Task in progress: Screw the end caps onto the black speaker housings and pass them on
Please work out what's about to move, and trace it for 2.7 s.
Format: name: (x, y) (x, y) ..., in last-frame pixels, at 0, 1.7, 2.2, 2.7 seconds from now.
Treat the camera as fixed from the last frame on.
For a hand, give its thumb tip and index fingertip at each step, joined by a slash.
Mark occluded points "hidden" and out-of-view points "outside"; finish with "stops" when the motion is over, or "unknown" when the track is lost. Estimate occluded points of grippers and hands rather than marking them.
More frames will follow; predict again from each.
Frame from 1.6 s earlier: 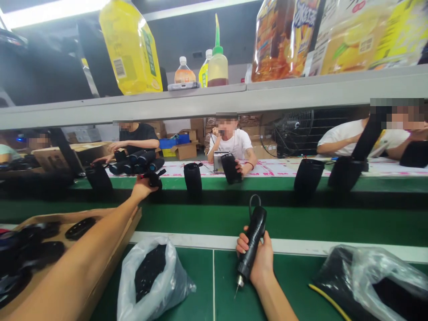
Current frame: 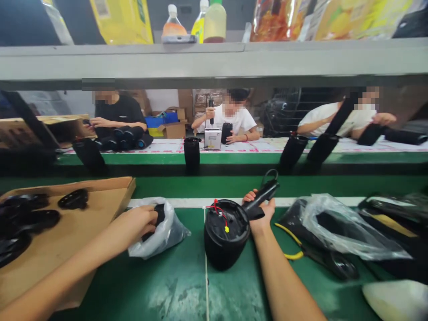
black electric screwdriver: (261, 198) hidden hidden (317, 155)
left hand: (157, 224)/(149, 229) (217, 265)/(230, 240) (220, 244)/(235, 237) (221, 253)/(228, 186)

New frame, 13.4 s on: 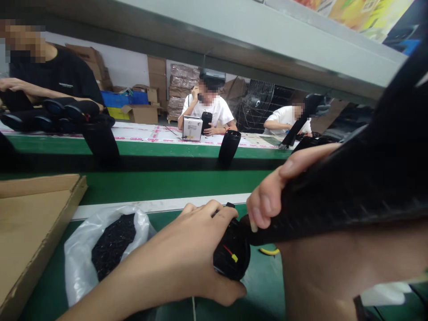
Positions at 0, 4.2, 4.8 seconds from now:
black electric screwdriver: hidden (319, 173) (306, 131)
black cylindrical speaker housing: (229, 252) (217, 258) (217, 261)
left hand: (239, 296)/(233, 242) (210, 292)/(216, 250) (217, 295)/(222, 227)

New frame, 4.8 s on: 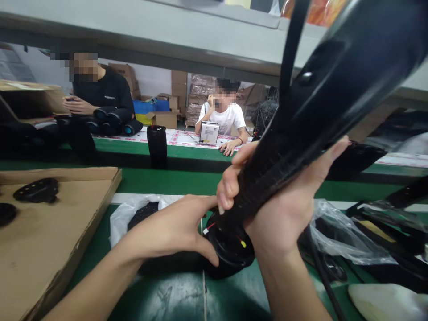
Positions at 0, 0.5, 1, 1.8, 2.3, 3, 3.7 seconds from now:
black electric screwdriver: (301, 134) hidden hidden (242, 187) (251, 189) stops
black cylindrical speaker housing: (229, 247) (245, 250) (236, 234) (234, 223) (227, 177) (221, 151) (221, 153)
left hand: (228, 269)/(234, 218) (247, 289)/(261, 229) (246, 272)/(238, 232) (245, 252)/(241, 210) (240, 160)/(228, 156) (221, 149)/(218, 144) (159, 223)/(156, 216)

